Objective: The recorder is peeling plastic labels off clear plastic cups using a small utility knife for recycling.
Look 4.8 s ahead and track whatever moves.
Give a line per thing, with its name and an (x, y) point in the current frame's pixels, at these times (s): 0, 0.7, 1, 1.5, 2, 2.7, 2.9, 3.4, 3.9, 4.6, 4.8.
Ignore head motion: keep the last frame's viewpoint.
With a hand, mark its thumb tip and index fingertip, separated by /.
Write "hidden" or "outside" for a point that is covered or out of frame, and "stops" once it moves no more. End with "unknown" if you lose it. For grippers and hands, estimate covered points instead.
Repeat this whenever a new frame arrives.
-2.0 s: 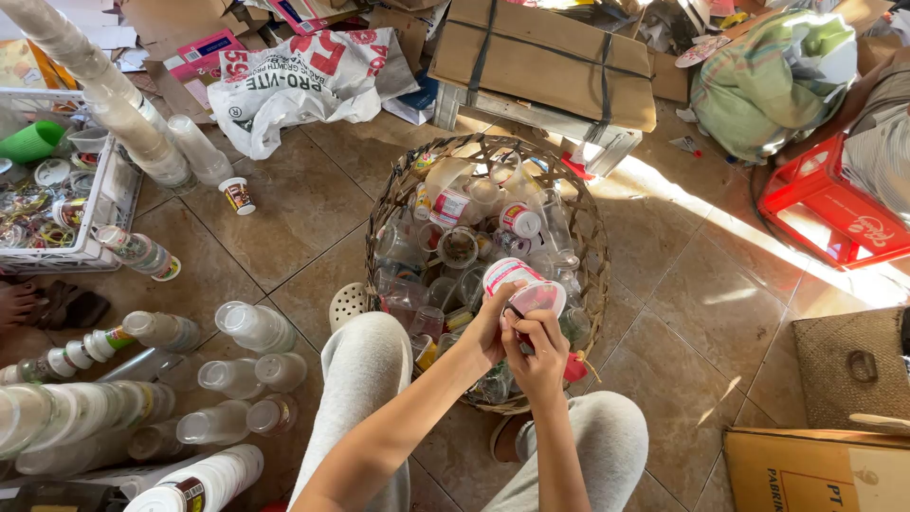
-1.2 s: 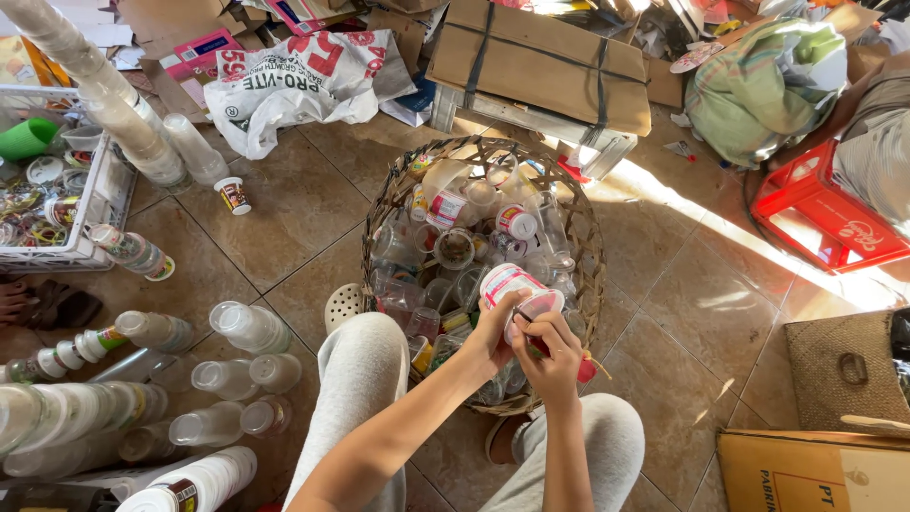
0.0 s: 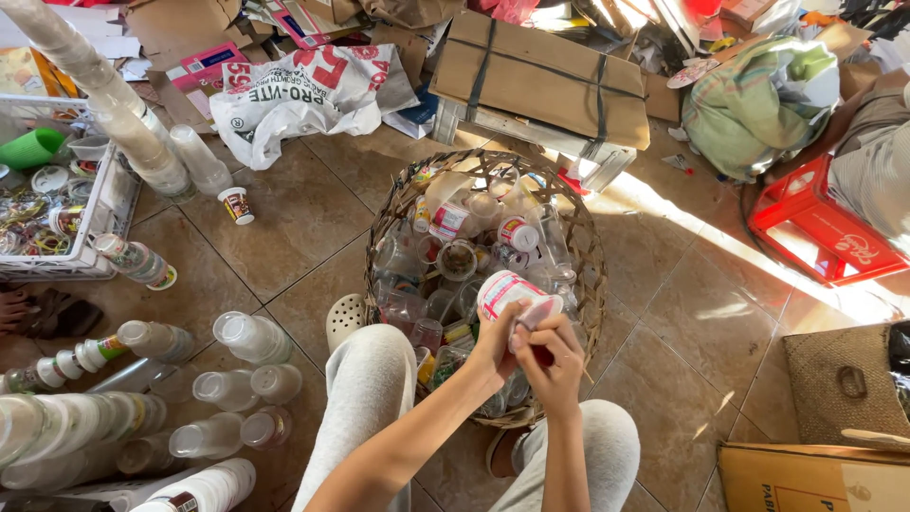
white plastic cup with pink label: (516, 302) (514, 301) (510, 295) (500, 288) (511, 289) (521, 301) (522, 304) (523, 303) (527, 300) (522, 307) (521, 307)
red utility knife: (542, 353) (554, 331) (540, 339) (536, 335) (545, 330) (540, 343) (537, 345) (533, 349) (537, 348) (548, 348) (546, 347)
left hand: (531, 302)/(501, 300) (535, 298)/(505, 296) (521, 292)/(494, 296) (528, 287)/(477, 277) (536, 295)/(482, 278) (522, 288)/(500, 293) (521, 290)/(502, 295) (523, 301)/(503, 303) (536, 304)/(513, 302) (526, 304)/(507, 299) (526, 303)/(505, 298)
right hand: (515, 332)/(524, 343) (535, 302)/(534, 316) (514, 318)/(517, 324) (518, 309)/(517, 319) (528, 303)/(528, 313) (521, 320)/(522, 318) (521, 320)/(520, 318) (513, 322)/(514, 326) (521, 321)/(521, 325) (528, 322)/(530, 320) (527, 322)/(528, 320)

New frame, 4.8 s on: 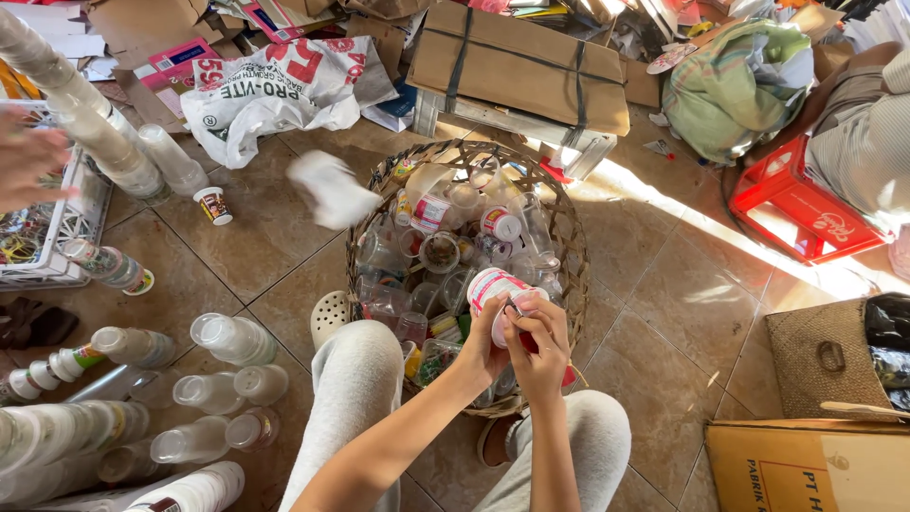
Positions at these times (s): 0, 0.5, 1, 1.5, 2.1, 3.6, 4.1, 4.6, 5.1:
white plastic cup with pink label: (502, 299) (482, 284) (439, 263) (463, 274) (482, 303) (489, 306) stops
red utility knife: (526, 338) (565, 332) (590, 365) (545, 382) (521, 337) stops
left hand: (507, 295)/(488, 291) (474, 271)/(462, 282) (424, 241)/(438, 251) (454, 251)/(463, 260) (492, 298)/(472, 290) (496, 290)/(476, 295) (503, 287)/(483, 287) stops
right hand: (506, 314)/(508, 312) (545, 302)/(545, 301) (625, 306)/(619, 307) (540, 309)/(547, 312) (498, 316)/(511, 323) (492, 324)/(504, 328) (494, 313)/(498, 315) (493, 312)/(495, 313) (504, 316)/(501, 315)

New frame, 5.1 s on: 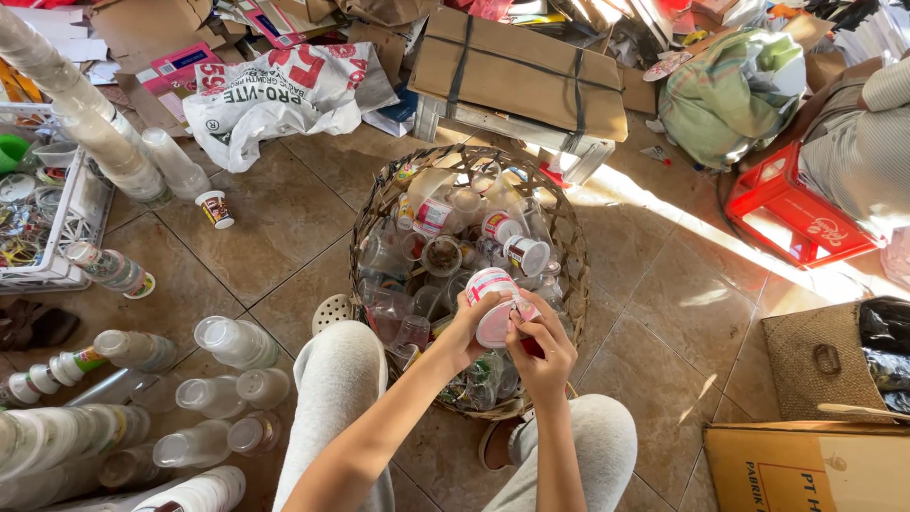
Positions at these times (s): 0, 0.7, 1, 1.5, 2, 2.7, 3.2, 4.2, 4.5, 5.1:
left hand: (512, 289)/(486, 287) (509, 289)/(484, 290) (509, 289)/(485, 294) (516, 285)/(490, 289) (516, 288)/(497, 289) (521, 289)/(494, 278) (521, 289)/(493, 276) (520, 293)/(489, 272) (519, 293)/(486, 269) (517, 297)/(480, 265)

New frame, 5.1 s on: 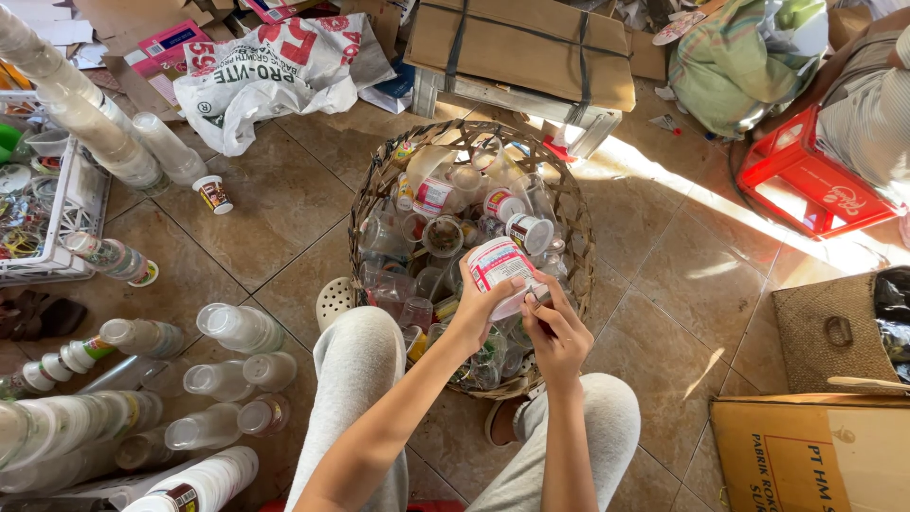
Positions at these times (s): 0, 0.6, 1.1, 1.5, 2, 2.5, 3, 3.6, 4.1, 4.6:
white plastic cup with pink label: (505, 274) (489, 267) (474, 270) (473, 268) (470, 264) (500, 280) (501, 278) (488, 269) (496, 283) (495, 284)
red utility knife: (545, 326) (538, 331) (527, 329) (527, 326) (523, 330) (541, 328) (539, 326) (545, 328) (542, 351) (528, 356)
left hand: (520, 279)/(483, 248) (513, 279)/(452, 237) (496, 267)/(440, 251) (504, 268)/(443, 256) (488, 260)/(434, 248) (504, 268)/(490, 256) (519, 274)/(487, 261) (523, 281)/(457, 243) (531, 297)/(469, 259) (524, 296)/(465, 261)
right hand: (527, 300)/(525, 297) (516, 310)/(512, 310) (505, 310)/(501, 308) (509, 306)/(503, 302) (505, 305)/(500, 304) (525, 303)/(524, 298) (524, 306)/(521, 300) (521, 309)/(530, 300) (544, 308)/(580, 293) (515, 326)/(611, 267)

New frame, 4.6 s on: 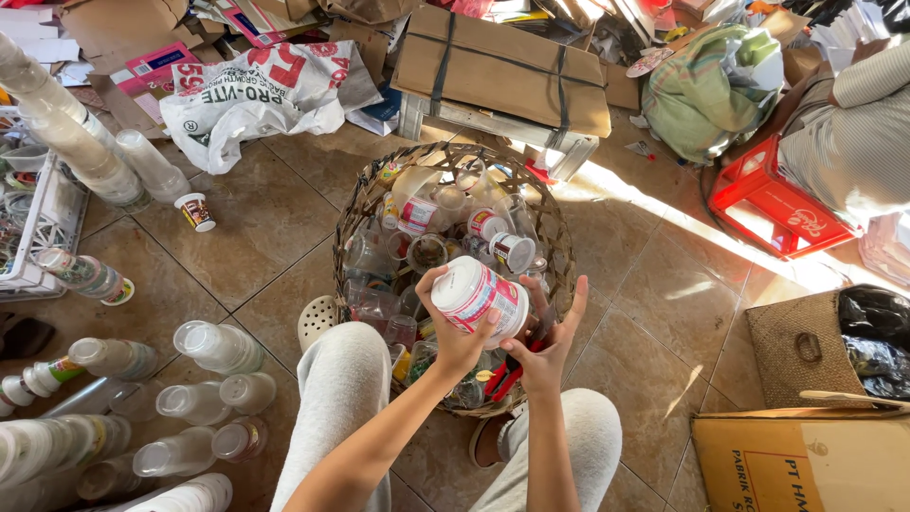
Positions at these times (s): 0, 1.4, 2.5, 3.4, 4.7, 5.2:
white plastic cup with pink label: (479, 299) (475, 296) (473, 293) (471, 287) (454, 271) (411, 252)
red utility knife: (512, 370) (551, 324) (545, 335) (527, 343) (541, 336) (523, 341)
left hand: (507, 310)/(450, 277) (501, 304)/(438, 282) (502, 311)/(439, 272) (499, 309)/(451, 268) (486, 287)/(434, 245) (444, 256)/(387, 221)
right hand: (498, 340)/(590, 282) (555, 296)/(550, 301) (526, 316)/(517, 324) (508, 315)/(504, 318) (528, 305)/(512, 305) (504, 317)/(496, 322)

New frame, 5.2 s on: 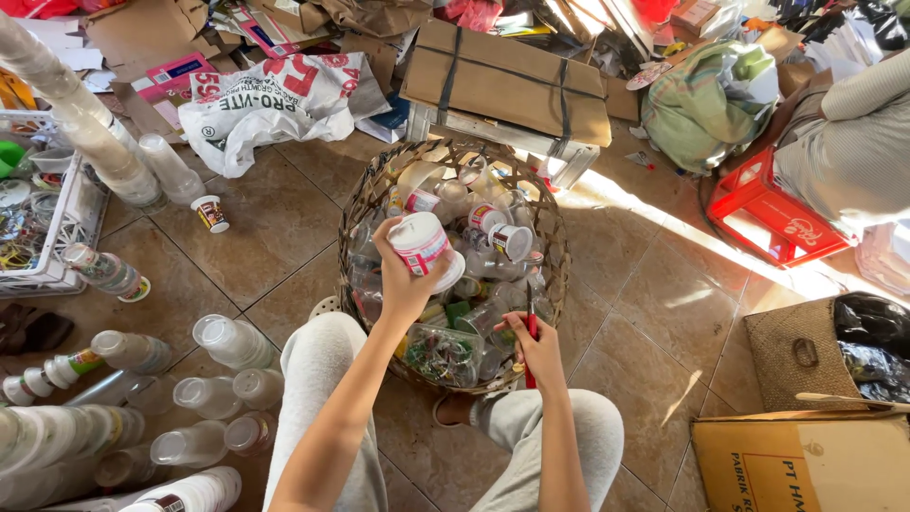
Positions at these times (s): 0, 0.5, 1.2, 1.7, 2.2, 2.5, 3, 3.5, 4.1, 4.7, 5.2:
white plastic cup with pink label: (424, 249) (468, 268) (475, 276) (494, 294) (478, 279) (474, 277) (476, 277) (492, 279) (494, 278) (469, 273) (474, 275)
red utility knife: (530, 338) (513, 321) (512, 320) (538, 323) (524, 326) (515, 335) (519, 334) (523, 326) (525, 326) (491, 330) (491, 324)
left hand: (455, 253)/(401, 219) (480, 271)/(440, 243) (488, 282)/(464, 268) (519, 327)/(474, 253) (505, 305)/(457, 244) (511, 315)/(460, 248) (511, 315)/(478, 266) (518, 308)/(493, 274) (516, 297)/(499, 280) (470, 259)/(487, 277) (466, 255)/(495, 274)
right hand: (511, 315)/(504, 320) (475, 303)/(501, 282) (476, 304)/(492, 302) (556, 295)/(528, 312) (522, 303)/(516, 308) (510, 307)/(506, 312) (510, 308)/(503, 313) (520, 305)/(513, 312) (521, 301)/(520, 310) (501, 305)/(504, 286) (472, 313)/(473, 291)

